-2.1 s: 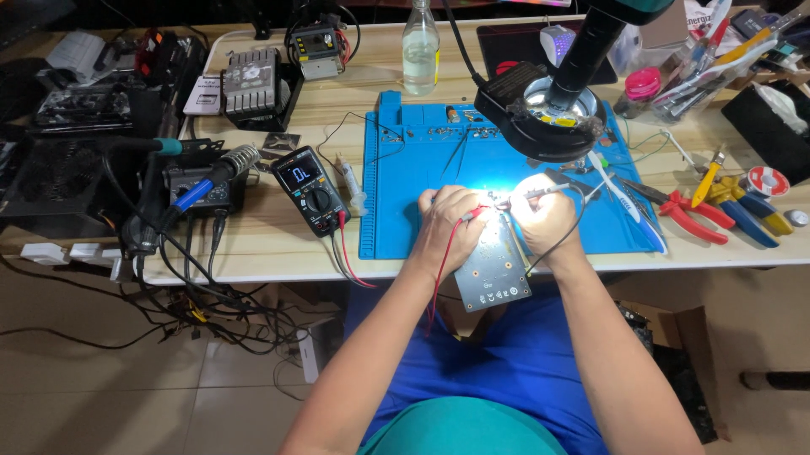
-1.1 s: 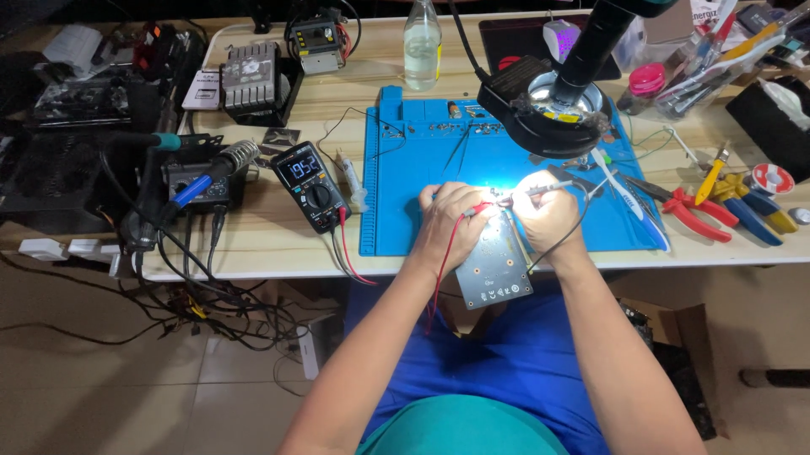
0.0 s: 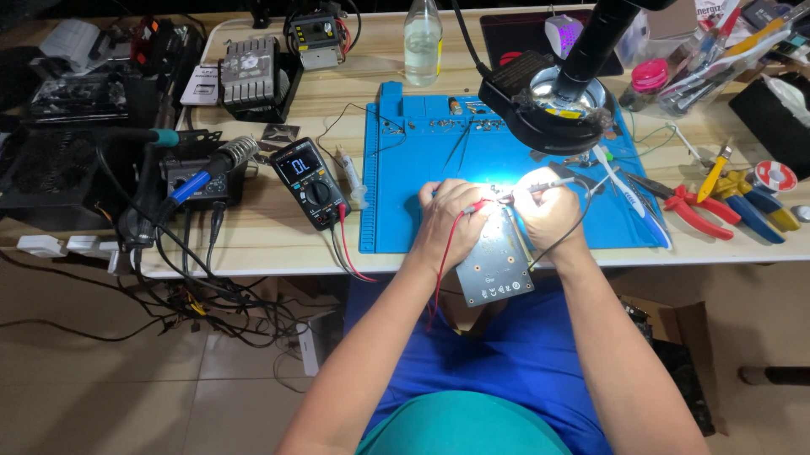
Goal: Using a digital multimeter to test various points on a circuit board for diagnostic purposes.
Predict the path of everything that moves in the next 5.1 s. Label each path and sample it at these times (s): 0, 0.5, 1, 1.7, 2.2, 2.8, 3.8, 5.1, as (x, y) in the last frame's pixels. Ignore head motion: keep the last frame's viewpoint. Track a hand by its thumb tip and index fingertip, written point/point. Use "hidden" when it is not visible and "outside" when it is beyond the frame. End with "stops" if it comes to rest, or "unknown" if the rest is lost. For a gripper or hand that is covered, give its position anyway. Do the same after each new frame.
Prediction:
black multimeter probe: (542, 187) (543, 187) (544, 187) (547, 186) (540, 190) (542, 189) (540, 188) (544, 228)
right hand: (514, 193)/(524, 198) (515, 191)/(525, 198) (512, 187)/(521, 193) (520, 186)/(528, 188) (513, 197)/(526, 200) (515, 196)/(527, 200) (515, 196)/(526, 202) (522, 220)/(517, 215)

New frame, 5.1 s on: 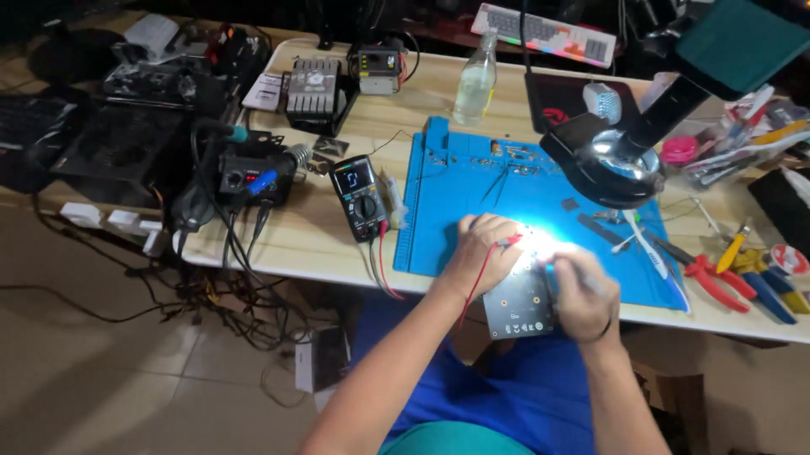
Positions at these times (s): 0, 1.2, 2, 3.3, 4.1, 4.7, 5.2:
black graphics card circuit board: (518, 293) (555, 251) (548, 246) (549, 243) (539, 248) stops
red multimeter probe: (509, 240) (478, 222) (479, 226) (464, 212) (461, 213) (468, 216) (545, 335)
black multimeter probe: (576, 272) (620, 282) (618, 265) (634, 261) (616, 258) (627, 244) (576, 382)
left hand: (522, 245)/(520, 241) (502, 214)/(502, 204) (501, 218)/(501, 205) (488, 215)/(486, 212) (489, 220)/(485, 218) (492, 219)/(490, 219) (530, 333)/(555, 302)
right hand: (556, 261)/(551, 256) (573, 257)/(584, 250) (590, 249)/(613, 239) (591, 246)/(619, 234) (584, 248)/(604, 238) (608, 251)/(604, 232) (564, 337)/(552, 316)

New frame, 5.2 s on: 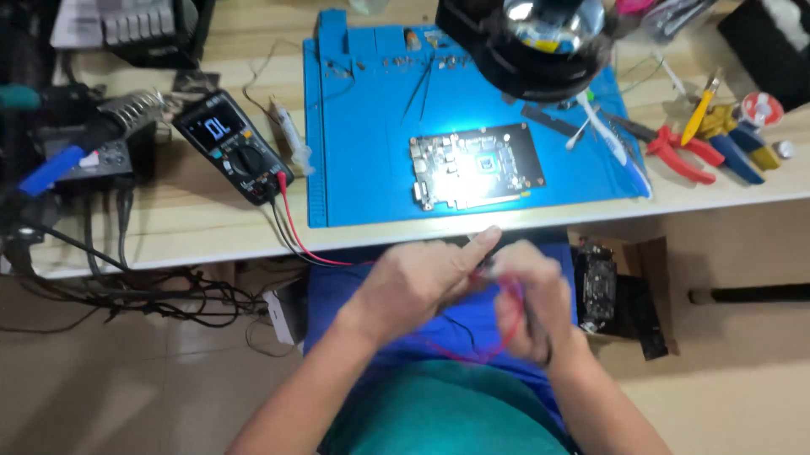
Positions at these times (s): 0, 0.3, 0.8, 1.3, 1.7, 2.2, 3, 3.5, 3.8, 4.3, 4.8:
red multimeter probe: (487, 274) (445, 323) (467, 325) (519, 255) (558, 156) (555, 156) (546, 182) (429, 249) (437, 248) (556, 178) (547, 171)
black multimeter probe: (529, 316) (474, 336) (425, 348) (371, 353) (385, 265) (409, 234) (411, 242) (416, 214) (415, 213) (397, 212) (380, 158)
left hand: (471, 274)/(494, 233) (454, 318)/(450, 304) (449, 325)/(423, 308) (402, 320)/(400, 299) (417, 228)/(406, 228) (432, 197)/(408, 201) (429, 193)/(406, 197) (435, 202)/(423, 185) (431, 197)/(424, 168) (426, 194)/(415, 182) (412, 161)/(410, 159)
right hand: (512, 267)/(496, 245) (456, 341)/(460, 302) (462, 317)/(450, 306) (521, 284)/(515, 257) (519, 182)/(540, 157) (514, 184)/(533, 160) (508, 209)/(524, 185) (429, 288)/(406, 270) (443, 293)/(415, 264) (510, 201)/(539, 174) (504, 200)/(528, 176)

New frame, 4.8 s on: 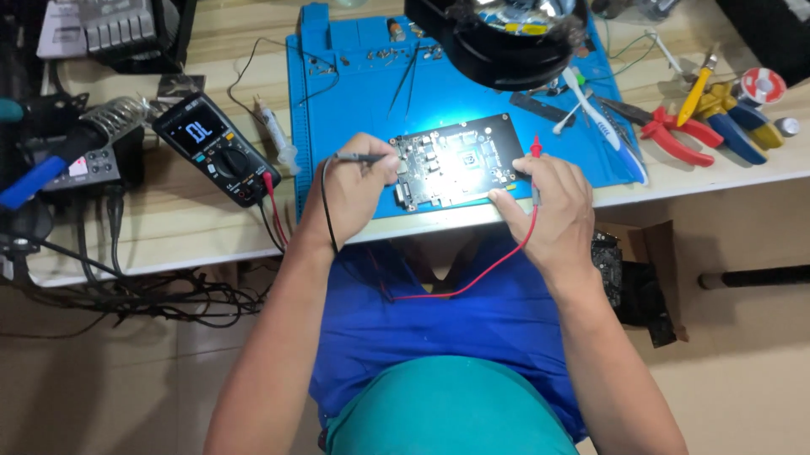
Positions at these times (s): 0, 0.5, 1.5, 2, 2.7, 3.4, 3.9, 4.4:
black multimeter probe: (363, 158) (351, 162) (248, 153) (252, 152) stops
left hand: (395, 160)/(395, 158) (387, 157)/(385, 153) (221, 126)/(174, 99) (226, 128)/(179, 101) (231, 133)/(163, 96) (224, 127)/(171, 105) (228, 129)/(173, 104) (230, 131)/(170, 104)

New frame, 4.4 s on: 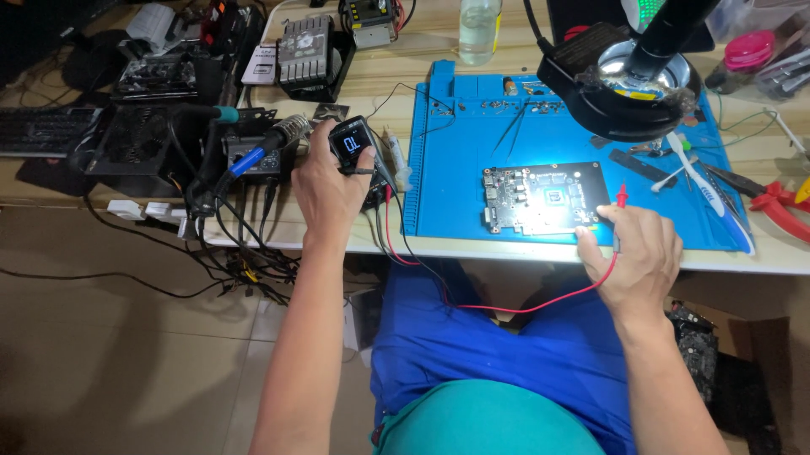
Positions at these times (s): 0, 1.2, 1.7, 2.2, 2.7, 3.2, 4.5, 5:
red multimeter probe: (620, 212) (619, 214) (597, 214) (569, 224) (567, 223) (566, 223) (568, 225) (565, 234)
black multimeter probe: (383, 172) (457, 183) stops
left hand: (369, 150)/(334, 124) (485, 180)/(481, 181) (484, 185)/(478, 186) (480, 181)/(477, 187) (479, 179)/(479, 185) (479, 180)/(477, 186) (483, 182)/(480, 184) (487, 190)/(477, 189)
right hand: (584, 234)/(603, 213) (598, 227)/(600, 214) (585, 218)/(580, 198) (567, 215)/(562, 227) (564, 214)/(557, 225) (569, 213)/(563, 224) (565, 214)/(558, 221) (544, 227)/(544, 225)

